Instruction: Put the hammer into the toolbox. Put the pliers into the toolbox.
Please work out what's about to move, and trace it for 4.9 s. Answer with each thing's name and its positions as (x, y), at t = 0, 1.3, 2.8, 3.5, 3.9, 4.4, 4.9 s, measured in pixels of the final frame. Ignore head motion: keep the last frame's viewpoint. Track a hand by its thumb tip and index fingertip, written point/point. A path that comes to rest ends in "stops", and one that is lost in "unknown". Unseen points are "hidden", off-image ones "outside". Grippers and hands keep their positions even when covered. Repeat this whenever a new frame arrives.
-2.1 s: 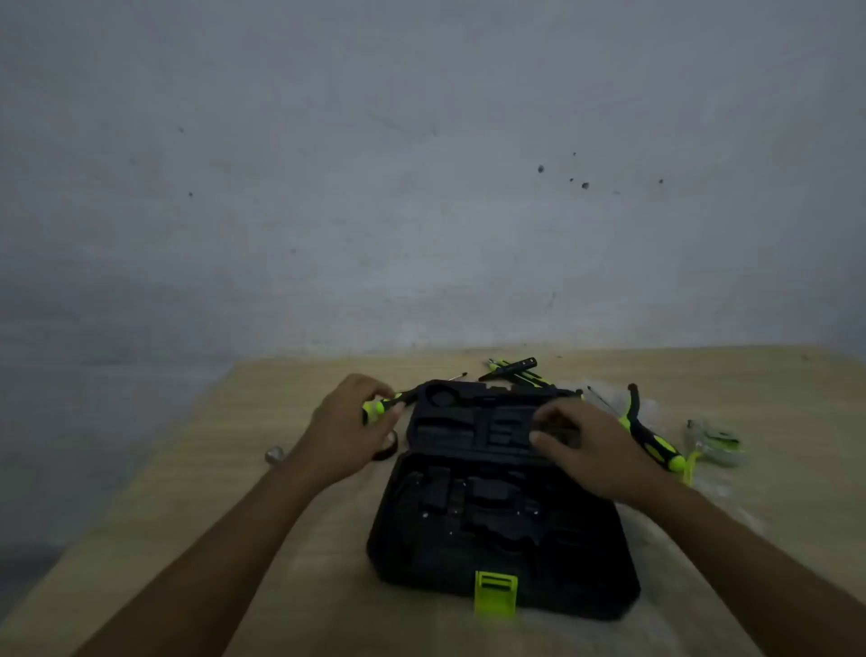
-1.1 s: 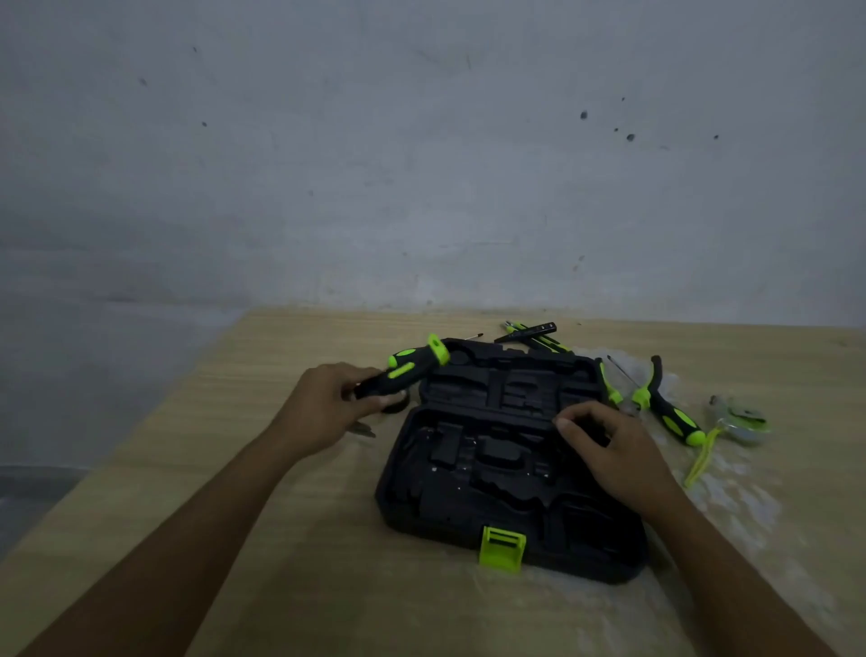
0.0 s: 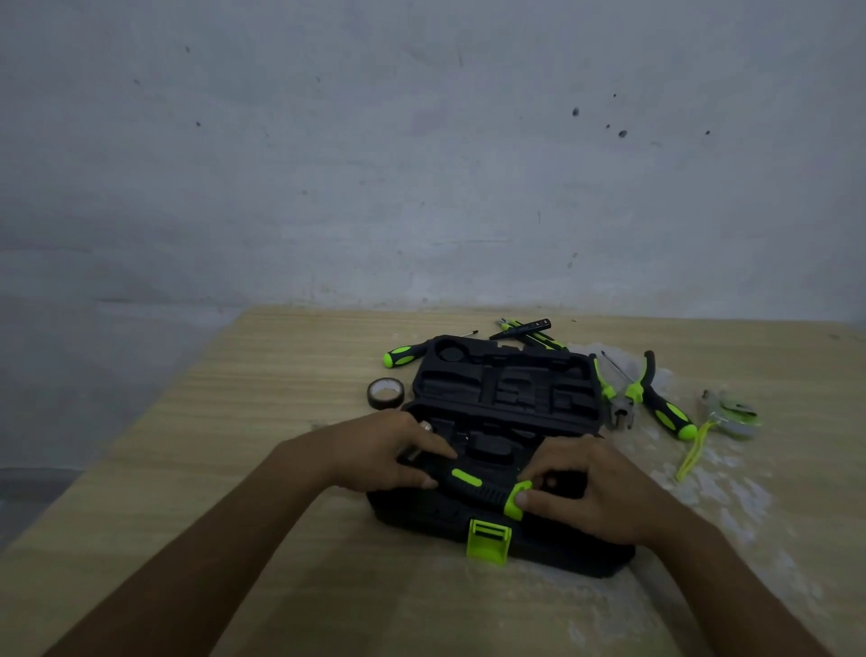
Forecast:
claw hammer with black and green handle: (449, 474) (462, 499) (479, 498) stops
green-handled pliers: (622, 390) (622, 390) (635, 350) (528, 433) (523, 440) (523, 453) (527, 455)
left hand: (439, 479)/(464, 454) (472, 477)/(484, 451) (490, 463)/(476, 418) (510, 472)/(494, 459) (509, 454)/(490, 441) (506, 469)/(492, 458) (506, 463)/(510, 456)
right hand: (515, 491)/(513, 486) (493, 493)/(522, 481) (653, 354)/(671, 353) (564, 444)/(555, 425) (551, 446)/(548, 432) (548, 460)/(537, 438) (555, 457)/(543, 441)

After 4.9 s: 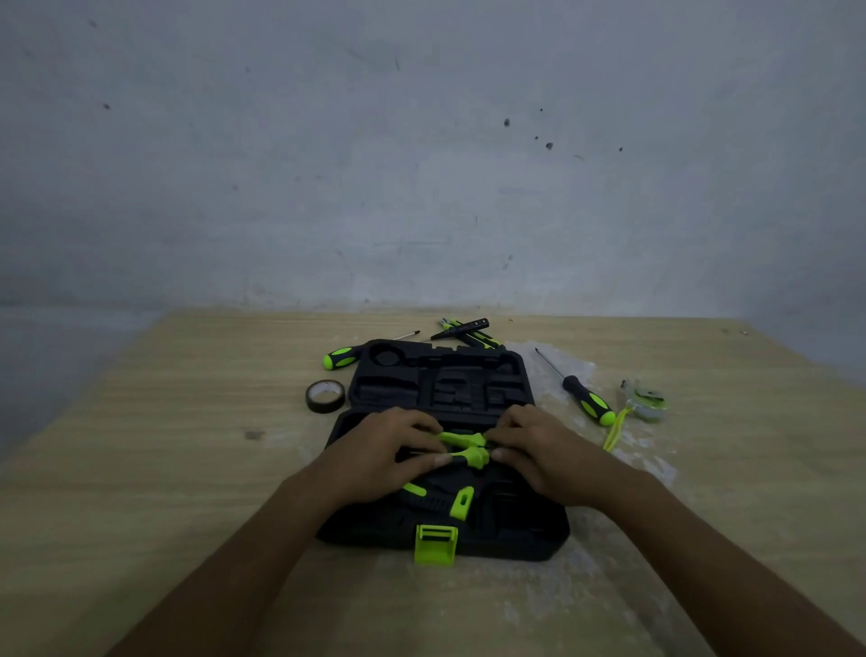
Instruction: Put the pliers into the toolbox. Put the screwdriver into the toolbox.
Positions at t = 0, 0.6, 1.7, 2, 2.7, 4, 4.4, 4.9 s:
green-handled pliers: (465, 448) (467, 450) (454, 449) (476, 464) stops
black and green flathead screwdriver: (576, 389) (576, 389) (576, 389) (573, 385) (565, 376) (461, 416) stops
left hand: (445, 457)/(450, 451) (450, 455)/(457, 458) (438, 442)/(439, 413) (445, 444)/(441, 418) (456, 461)/(444, 409) (434, 456)/(400, 400) (447, 449)/(409, 421) (450, 443)/(402, 436)
right hand: (492, 448)/(481, 434) (488, 456)/(491, 434) (455, 454)/(476, 403) (490, 391)/(515, 400) (571, 391)/(575, 385) (485, 411)/(466, 401) (480, 412)/(466, 407) (474, 414)/(464, 414)

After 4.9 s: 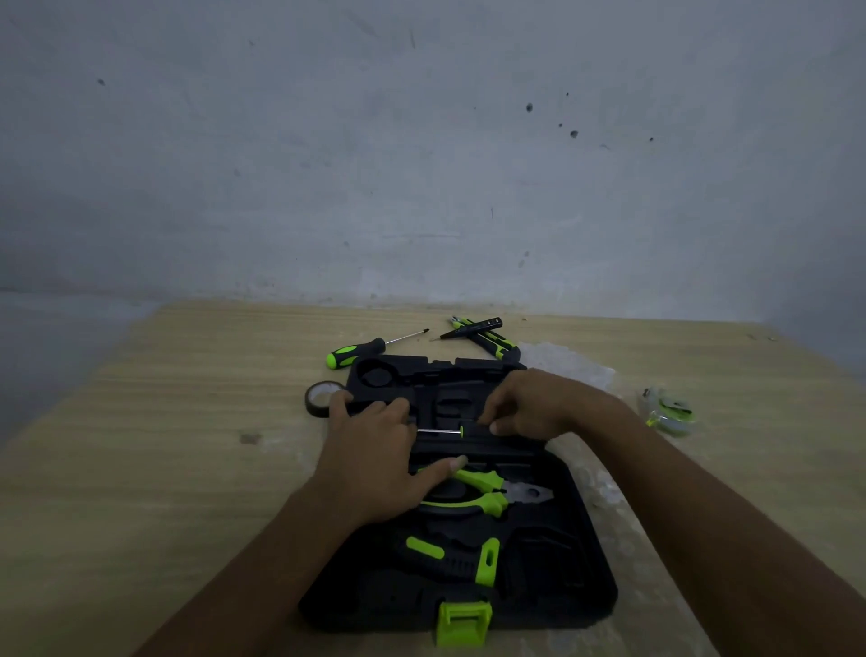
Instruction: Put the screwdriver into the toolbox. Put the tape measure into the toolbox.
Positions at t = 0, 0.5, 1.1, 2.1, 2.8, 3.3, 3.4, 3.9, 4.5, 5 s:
green tape measure with strap: (670, 412) (670, 412) hidden (559, 493) (562, 556) (559, 560) (557, 561) (558, 562) (549, 577) (549, 577)
left hand: (463, 457)/(410, 444) (453, 440)/(412, 446) (453, 446)/(444, 433) (487, 473)/(472, 428) (536, 570)/(524, 521) (532, 583)/(531, 527) (533, 580)/(529, 535) (533, 576)/(529, 532) (348, 387)/(351, 386) (328, 397)/(325, 391)
right hand: (487, 423)/(477, 422) (476, 423)/(479, 417) (609, 401)/(634, 380) (564, 530)/(523, 455) (571, 570)/(518, 513) (559, 556)/(524, 519) (559, 559)/(525, 521) (565, 556)/(537, 513) (517, 449)/(513, 439) (526, 430)/(523, 402)

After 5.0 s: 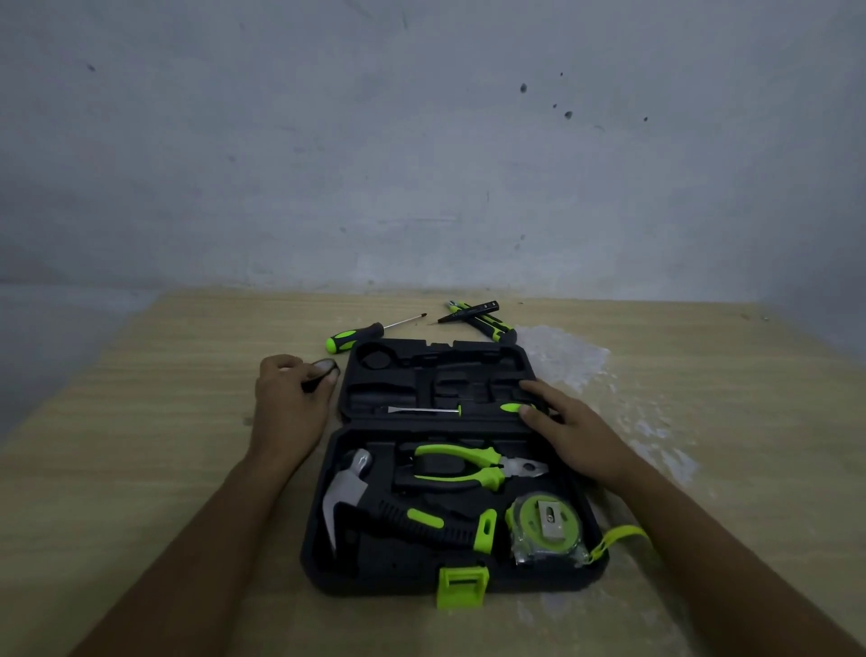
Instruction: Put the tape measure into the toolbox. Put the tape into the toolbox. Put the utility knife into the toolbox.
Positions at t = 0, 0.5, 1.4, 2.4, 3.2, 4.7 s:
roll of black electrical tape: (318, 374) (365, 367) stops
black voltage tester pen: (470, 312) (470, 312) (470, 312) (462, 313) (464, 394) (467, 395)
left hand: (328, 379)/(324, 375) (367, 380)/(370, 368) (401, 393)/(381, 364) (395, 397)/(387, 363) (428, 430)/(429, 392) (445, 431)/(438, 396)
right hand: (521, 408)/(518, 381) (518, 422)/(511, 391) (497, 372)/(508, 365) (473, 313)/(475, 308) (474, 397)/(467, 384) (478, 401)/(475, 391)

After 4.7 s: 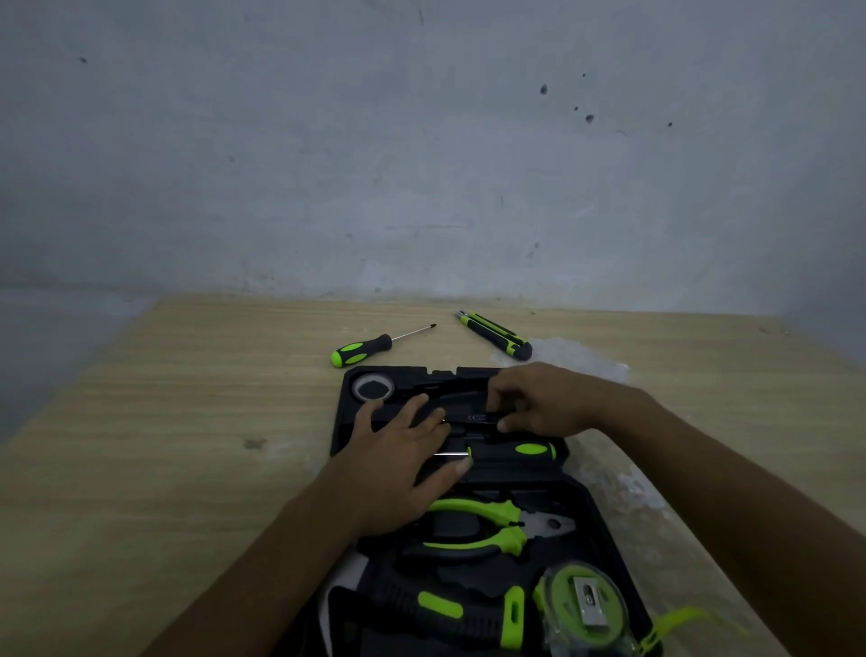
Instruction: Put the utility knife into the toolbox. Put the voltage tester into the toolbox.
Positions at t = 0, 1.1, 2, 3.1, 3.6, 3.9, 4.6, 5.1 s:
green and black utility knife: (495, 335) (490, 331) (475, 373) (464, 391) stops
left hand: (464, 462)/(453, 419) (464, 459)/(446, 407) (476, 489)/(403, 354) (475, 474)/(428, 388) (486, 473)/(431, 393) (486, 471)/(433, 385) (461, 402)/(440, 418) (371, 354)/(356, 350)
right hand: (496, 425)/(492, 413) (492, 354)/(498, 341) (524, 384)/(507, 361) (499, 391)/(497, 386) (487, 383)/(495, 383) (481, 378)/(503, 365) (505, 374)/(499, 366) (520, 370)/(509, 364)

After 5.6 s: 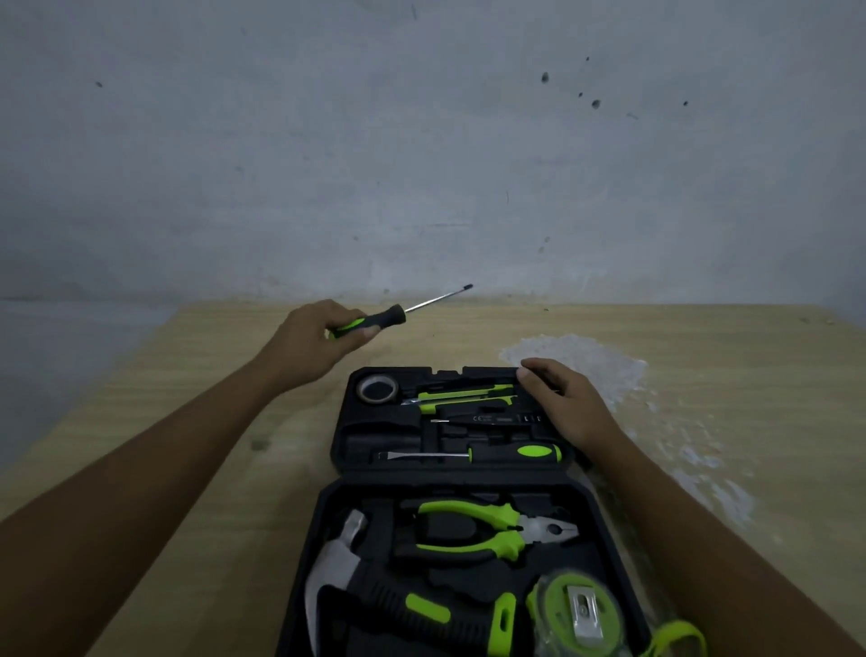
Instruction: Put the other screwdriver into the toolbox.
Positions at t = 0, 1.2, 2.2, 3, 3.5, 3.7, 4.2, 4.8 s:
roll of black electrical tape: (377, 389) (377, 389) (377, 389) (377, 389) (377, 389) (377, 389) (377, 389) (363, 353)
black voltage tester pen: (492, 419) (492, 419) (492, 419) (492, 419) (492, 419) (492, 419) (492, 419) (516, 411)
green and black utility knife: (464, 397) (464, 397) (464, 397) (464, 397) (464, 397) (464, 397) (464, 397) (487, 358)
black and green Phillips screwdriver: (392, 316) (431, 436) (427, 438) (433, 443) (433, 443) (433, 443) (433, 443) (440, 440)
left hand: (374, 329)/(365, 334) (408, 437)/(416, 429) (425, 455)/(407, 438) (604, 619)/(597, 561) (613, 634)/(596, 581) (605, 627)/(600, 561) (368, 400)/(316, 389) (355, 357)/(351, 330)
right hand: (522, 372)/(518, 363) (494, 427)/(489, 422) (530, 434)/(525, 420) (638, 583)/(625, 586) (578, 540)/(572, 537) (560, 525)/(550, 476) (550, 520)/(542, 405) (549, 521)/(657, 380)

